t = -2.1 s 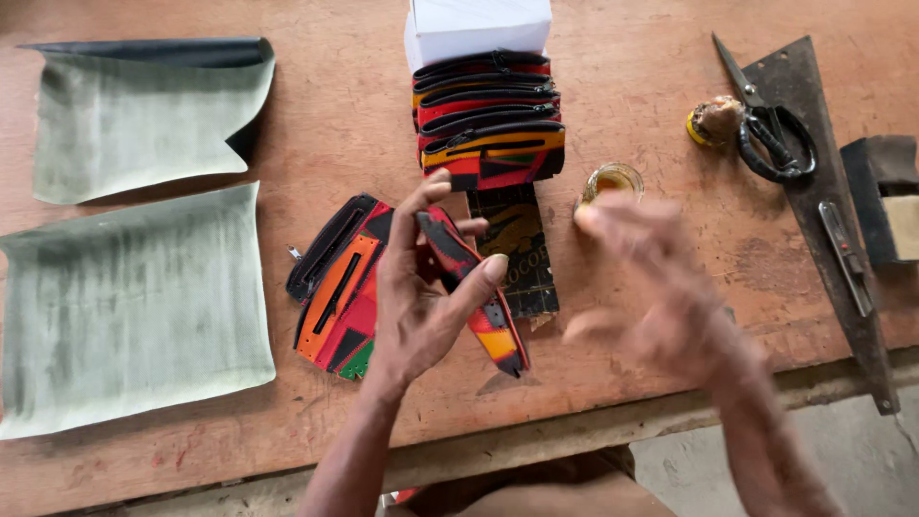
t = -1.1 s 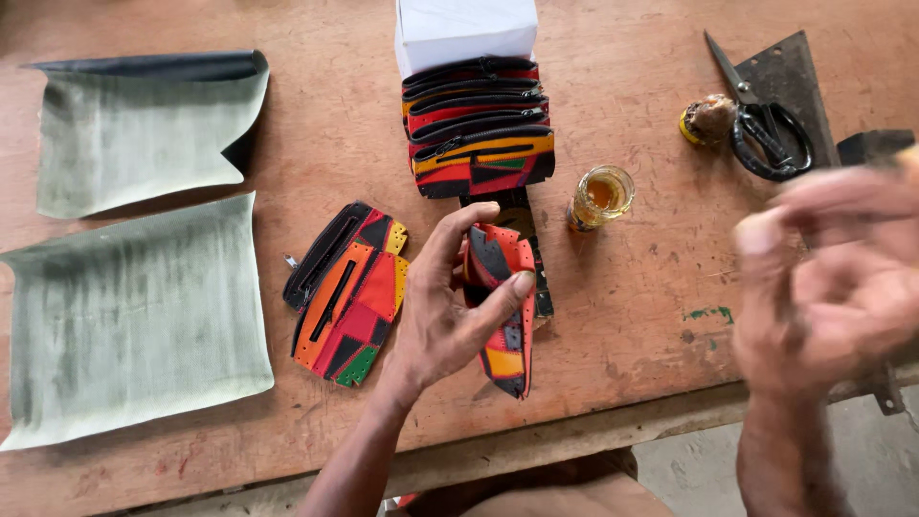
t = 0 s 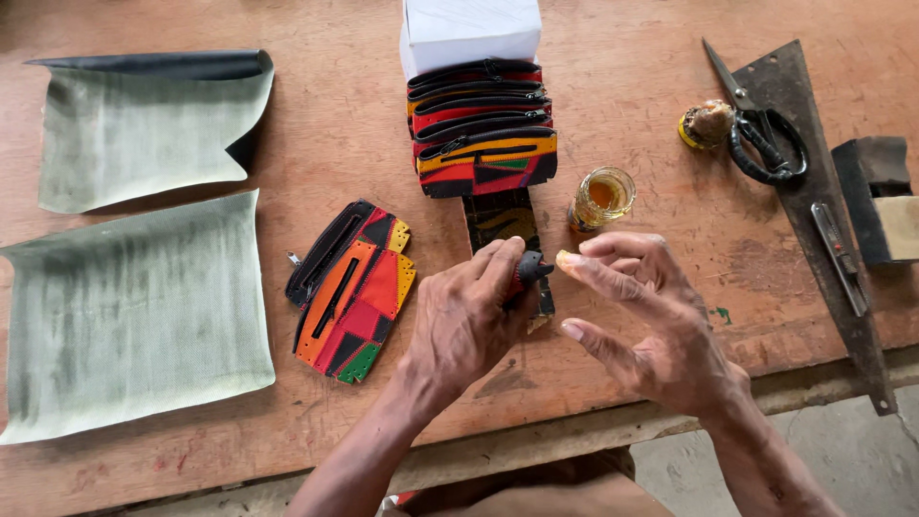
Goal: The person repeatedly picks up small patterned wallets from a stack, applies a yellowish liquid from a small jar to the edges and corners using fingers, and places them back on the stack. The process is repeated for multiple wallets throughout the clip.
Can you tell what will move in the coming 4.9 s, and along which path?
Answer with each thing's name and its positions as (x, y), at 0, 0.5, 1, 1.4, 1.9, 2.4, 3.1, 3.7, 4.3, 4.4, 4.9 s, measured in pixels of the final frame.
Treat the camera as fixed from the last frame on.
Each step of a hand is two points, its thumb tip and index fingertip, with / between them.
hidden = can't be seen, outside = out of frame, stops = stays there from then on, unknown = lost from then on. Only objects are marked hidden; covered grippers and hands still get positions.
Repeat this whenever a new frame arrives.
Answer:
red and black patchwork wallet: (514, 287) (511, 274) (505, 278) (458, 361) (456, 380) (482, 403) (481, 366) (512, 309) (517, 282) (514, 284) (506, 278)
left hand: (532, 288)/(521, 242) (532, 280)/(519, 203) (522, 277)/(515, 198) (508, 356)/(543, 280) (512, 400)/(566, 328) (525, 430)/(553, 425) (515, 383)/(573, 318) (470, 278)/(481, 231) (547, 307)/(513, 233) (542, 305)/(507, 232) (527, 284)/(511, 243)
right hand: (567, 337)/(570, 267) (566, 321)/(569, 260) (559, 294)/(550, 256) (580, 354)/(566, 307) (603, 359)/(574, 334) (583, 403)/(565, 362) (562, 380)/(570, 329) (562, 303)/(604, 221) (608, 260)/(617, 187) (634, 254)/(631, 199) (625, 240)/(626, 201)

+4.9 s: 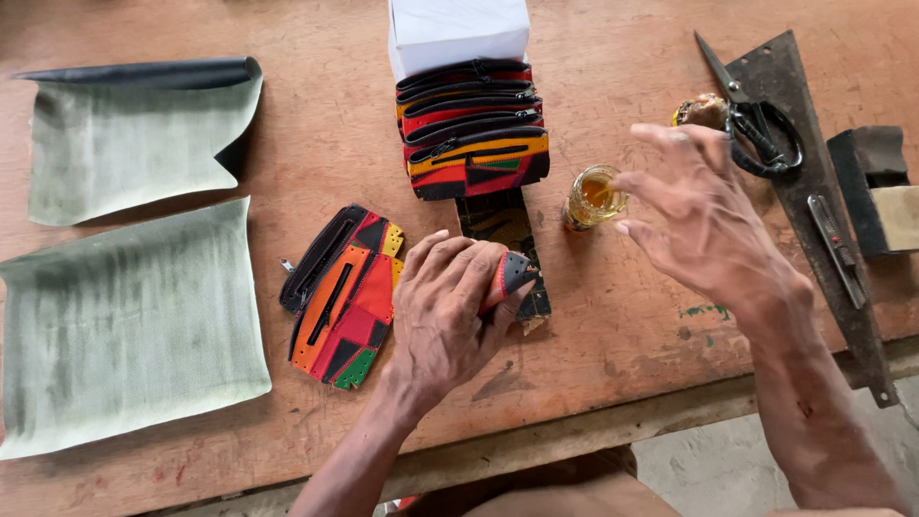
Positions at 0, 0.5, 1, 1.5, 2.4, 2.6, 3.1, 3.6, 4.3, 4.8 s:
red and black patchwork wallet: (500, 284) (504, 272) (502, 271) (503, 284) (481, 372) (481, 375) (481, 380) (480, 384) (480, 293) (517, 291)
left hand: (521, 290)/(503, 248) (521, 280)/(505, 241) (512, 279)/(496, 242) (509, 301)/(493, 295) (515, 404)/(487, 376) (514, 409)/(485, 380) (519, 419)/(477, 390) (509, 423)/(504, 395) (396, 221)/(482, 224) (485, 304)/(467, 253)
right hand: (619, 241)/(619, 201) (561, 336)/(566, 259) (564, 311)/(556, 255) (578, 293)/(564, 265) (580, 342)/(535, 330) (604, 334)/(564, 319) (592, 335)/(563, 326) (600, 357)/(569, 363) (496, 384)/(519, 348) (555, 292)/(586, 197)

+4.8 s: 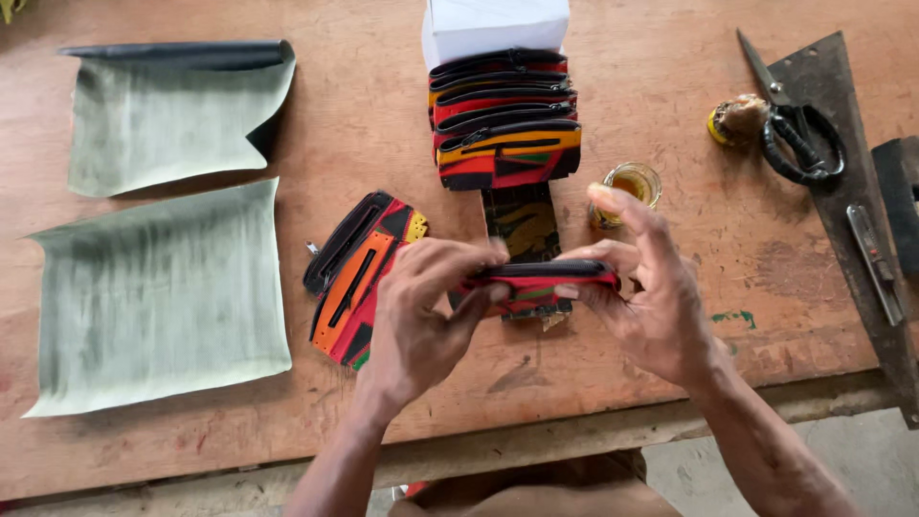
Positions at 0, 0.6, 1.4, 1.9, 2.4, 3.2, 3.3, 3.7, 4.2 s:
red and black patchwork wallet: (531, 284) (507, 174) (499, 182) stops
patchwork wallet with orange panel: (362, 302) (362, 302) (417, 329) (448, 307) (508, 297) (482, 297) (484, 296) (488, 297) (457, 352)
left hand: (499, 295)/(483, 244) (498, 178)/(494, 145) (415, 292)/(413, 273) (440, 266)/(446, 243) (548, 322)/(501, 235) (506, 294)/(504, 244) (506, 291)/(504, 243) (504, 292)/(504, 246) (504, 344)/(514, 305)
right hand: (570, 286)/(606, 192) (679, 243)/(747, 168) (622, 261)/(622, 202) (678, 222)/(729, 159) (545, 307)/(587, 218) (549, 346)/(547, 285) (549, 336)/(545, 281) (560, 331)/(551, 286) (595, 326)/(578, 293)

